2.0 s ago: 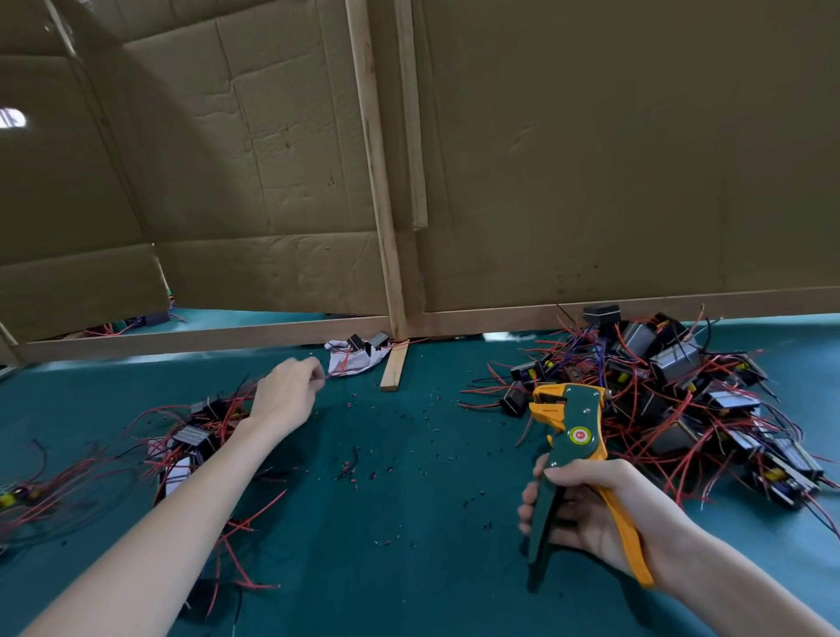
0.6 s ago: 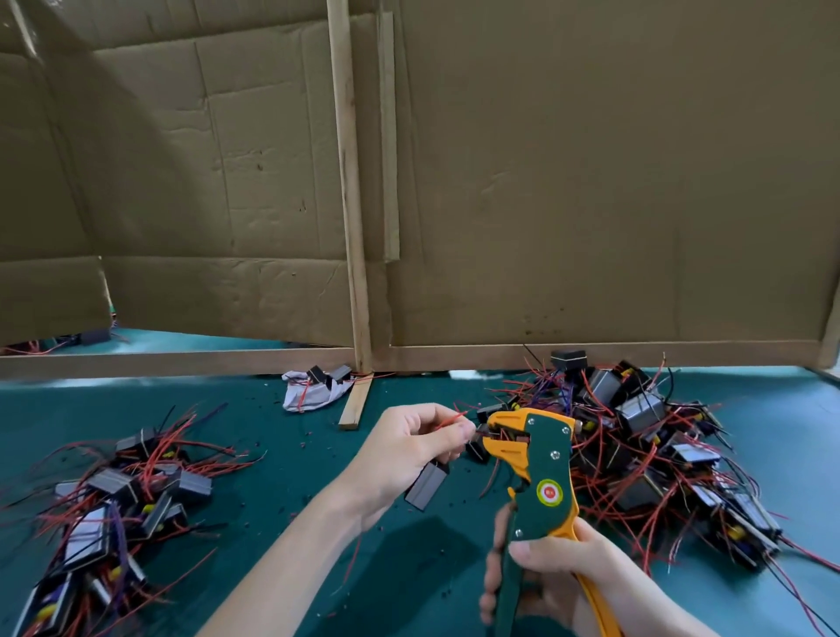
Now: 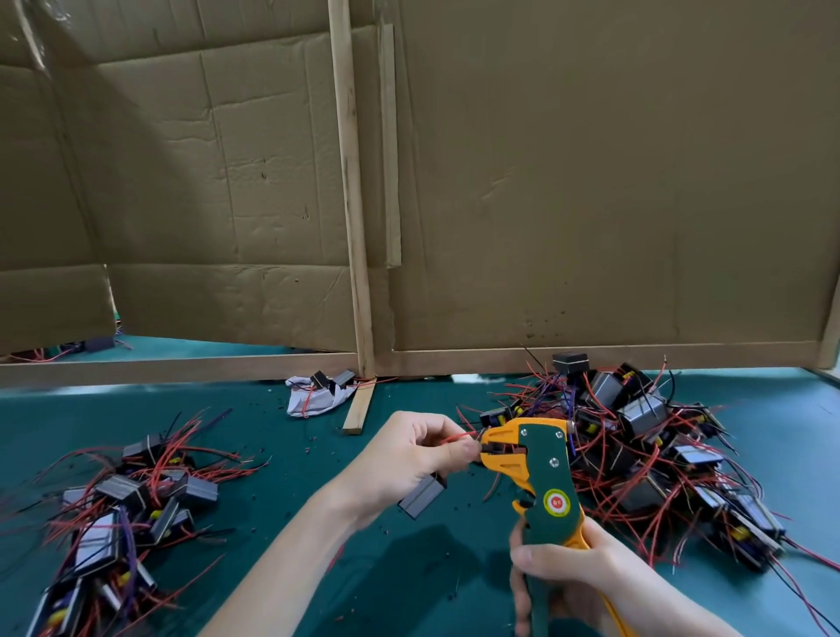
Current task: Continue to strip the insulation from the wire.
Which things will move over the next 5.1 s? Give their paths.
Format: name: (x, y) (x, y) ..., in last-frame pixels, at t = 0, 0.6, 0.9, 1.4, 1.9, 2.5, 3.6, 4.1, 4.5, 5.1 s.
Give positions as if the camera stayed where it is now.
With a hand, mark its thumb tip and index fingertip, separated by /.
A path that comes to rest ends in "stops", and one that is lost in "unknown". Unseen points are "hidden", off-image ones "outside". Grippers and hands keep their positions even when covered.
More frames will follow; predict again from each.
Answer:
green and orange wire stripper: (556, 519) (564, 502) (558, 512) (557, 522) (545, 523) (557, 505) (551, 510) (555, 509) (556, 507) (549, 512)
small black module with wires: (421, 495) (418, 475) (419, 478) (419, 492) (416, 500) (495, 395) hidden hidden hidden hidden
small black module with wires: hidden hidden hidden hidden hidden hidden hidden (341, 398) (403, 476) (430, 481)
left hand: (484, 445)/(478, 458) (461, 427)/(474, 434) (469, 432)/(486, 447) (471, 451)/(487, 471) (465, 453)/(479, 479) (515, 341)/(535, 322) (212, 493)/(201, 475) (346, 416)/(354, 387) (402, 488)/(424, 458) (438, 454)/(439, 455)
right hand: (509, 587)/(510, 574) (524, 577)/(505, 549) (516, 587)/(500, 564) (516, 601)/(508, 579) (505, 614)/(491, 582) (522, 577)/(500, 546) (513, 551)/(498, 544) (515, 548)/(502, 545) (517, 547)/(503, 544) (513, 578)/(492, 557)

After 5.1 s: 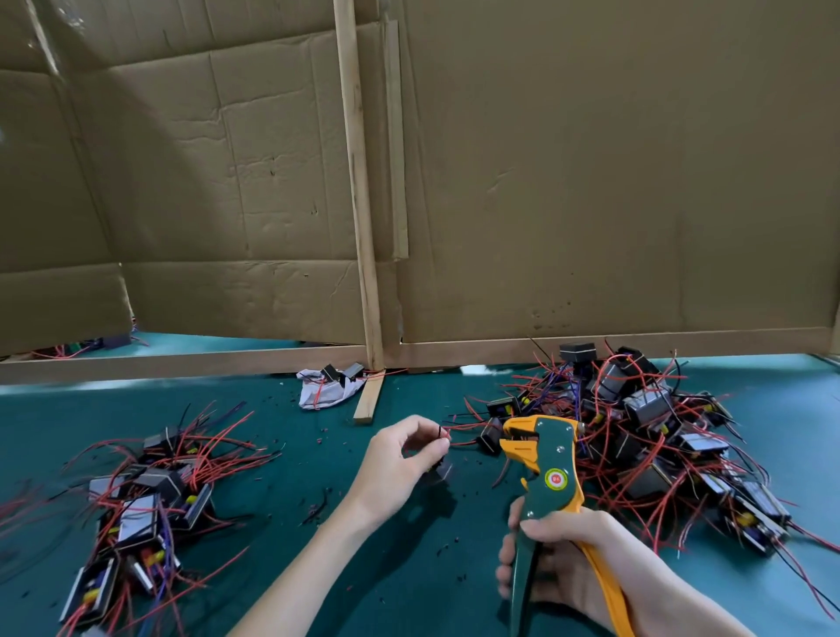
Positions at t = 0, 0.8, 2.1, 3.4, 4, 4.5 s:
green and orange wire stripper: (555, 496) (551, 505) (500, 458) (511, 463) (515, 454) (507, 465)
small black module with wires: (440, 469) (436, 475) (382, 451) (405, 449) (408, 444) (409, 442)
left hand: (447, 443)/(448, 444) (468, 442)/(474, 455) (429, 416)/(436, 427) (417, 414)/(432, 418) (430, 419)/(432, 416) (437, 411)/(442, 413)
right hand: (520, 558)/(500, 540) (517, 570)/(506, 559) (469, 507)/(470, 509) (453, 501)/(455, 492) (469, 493)/(464, 486) (461, 512)/(458, 506)

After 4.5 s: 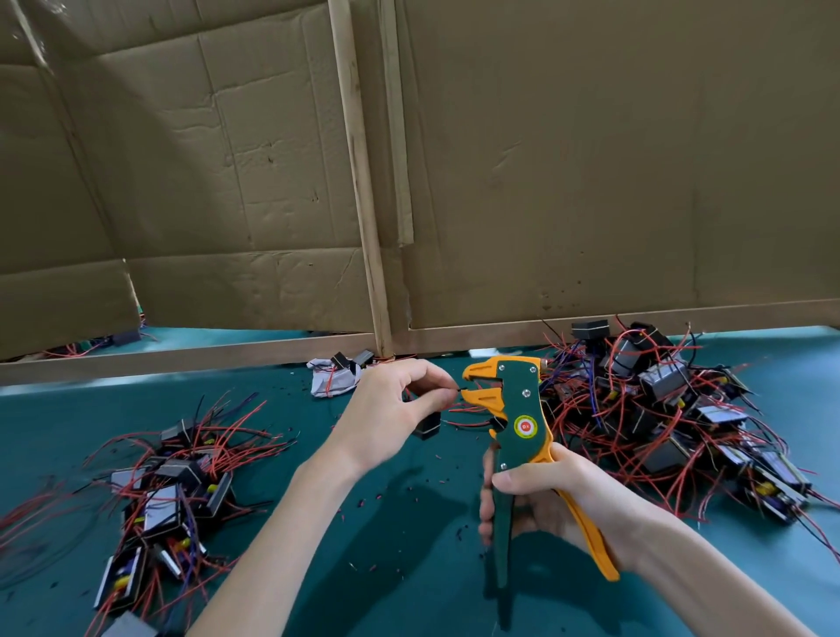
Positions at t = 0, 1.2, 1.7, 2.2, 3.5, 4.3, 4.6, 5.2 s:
small black module with wires: (428, 424) (533, 315) (631, 323) stops
left hand: (452, 393)/(458, 395) (531, 284)/(539, 286) (594, 357)/(617, 323) (203, 425)/(224, 419) (427, 354)/(444, 350) (459, 370)/(460, 376) (461, 380)/(459, 388) (452, 379)/(447, 387)
right hand: (483, 491)/(478, 486) (492, 482)/(482, 467) (495, 478)/(468, 468) (495, 479)/(490, 463) (495, 483)/(487, 465) (486, 498)/(479, 473) (485, 506)/(478, 478) (468, 495)/(499, 507)

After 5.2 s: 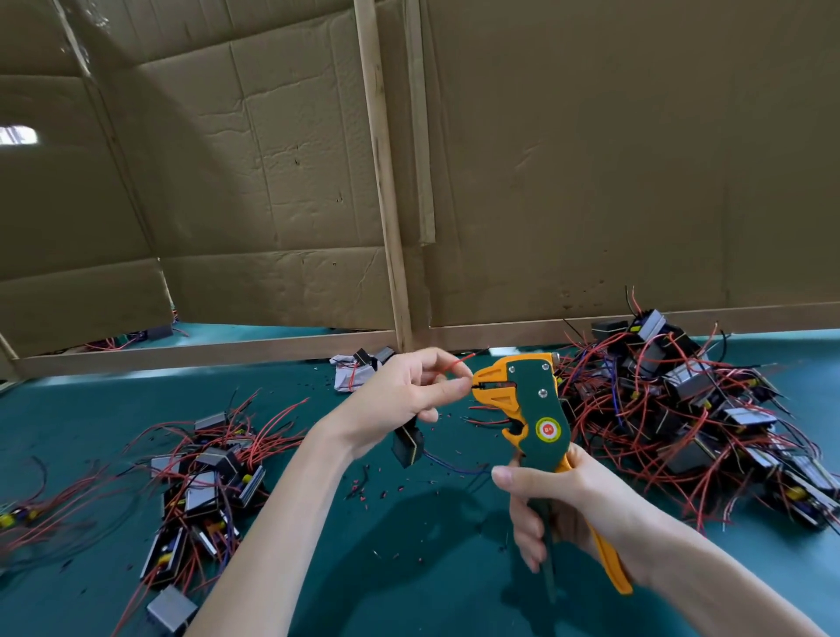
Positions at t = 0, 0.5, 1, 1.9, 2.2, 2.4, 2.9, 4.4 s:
green and orange wire stripper: (549, 447) (561, 427) (557, 433) (557, 449) (553, 434) (546, 436) (577, 447) (564, 435)
small black module with purple wires: (408, 444) (398, 430) (420, 430) (413, 443) (407, 433) (414, 404) (672, 310) hidden
left hand: (473, 376)/(468, 384) (451, 360)/(455, 366) (478, 360)/(482, 363) (477, 377)/(482, 385) (454, 361)/(459, 369) (455, 330)/(462, 336) (665, 313)/(691, 302) (410, 392)/(418, 404)
right hand: (489, 488)/(519, 501) (512, 465)/(511, 456) (506, 478)/(505, 465) (485, 472)/(530, 505) (502, 487)/(479, 457) (504, 503)/(486, 466) (523, 478)/(516, 473) (533, 464)/(513, 454)

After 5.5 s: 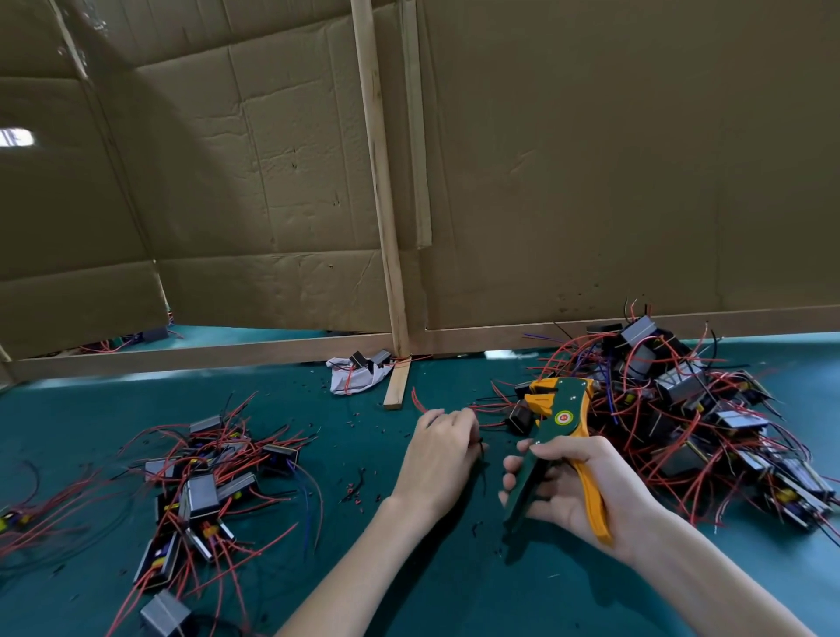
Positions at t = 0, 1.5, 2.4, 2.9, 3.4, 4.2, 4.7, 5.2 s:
green and orange wire stripper: (563, 435) (536, 451) (540, 454) (535, 436) (545, 437) (549, 439) (548, 450) (542, 444)
small black module with wires: (478, 450) (413, 409) (414, 417) (411, 408) (419, 406) (433, 411) (412, 423) (408, 405)
left hand: (481, 434)/(473, 436) (467, 380)/(468, 386) (445, 369)/(447, 378) (448, 375)/(457, 360) (457, 359)/(460, 362) (479, 368)/(482, 373) (473, 380)/(475, 385) (434, 352)/(440, 358)
right hand: (528, 460)/(513, 449) (488, 507)/(482, 484) (470, 489)/(510, 518) (504, 469)/(483, 459) (494, 468)/(472, 434) (488, 510)/(490, 483) (482, 503)/(501, 503) (484, 493)/(483, 478)

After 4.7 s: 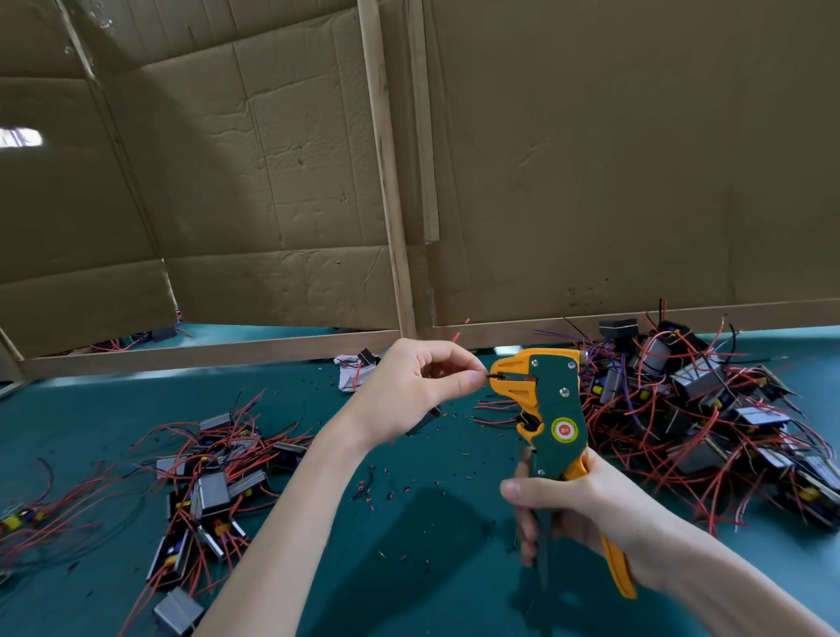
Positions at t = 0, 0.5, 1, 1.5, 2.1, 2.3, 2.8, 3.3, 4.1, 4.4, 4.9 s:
green and orange wire stripper: (564, 448) (558, 442) (580, 446) (573, 439) (579, 435) (583, 434) (584, 434) (575, 425) (563, 443) (567, 446) (560, 452)
small black module with wires: (424, 420) (419, 402) hidden hidden hidden hidden hidden hidden hidden hidden hidden
small black module with wires: (289, 453) (289, 453) (289, 453) (361, 434) (416, 419) (433, 452) (440, 447) (447, 401) (444, 411) (439, 411) (422, 416)
left hand: (485, 376)/(488, 382) (445, 349)/(451, 355) (656, 359)/(698, 355) (287, 425)/(334, 429) (418, 398)/(398, 388) (422, 421)/(419, 416) (454, 434)/(460, 433) (467, 368)/(460, 361) (492, 388)/(483, 377) (487, 390)/(459, 376) (477, 399)/(454, 382)
right hand: (497, 502)/(516, 502) (498, 491)/(497, 476) (523, 490)/(508, 479) (528, 471)/(512, 457) (533, 465)/(516, 452) (537, 463)/(519, 451) (535, 461)/(520, 448) (524, 471)/(514, 454) (509, 488)/(511, 488) (510, 498)/(520, 494) (501, 509)/(514, 505)

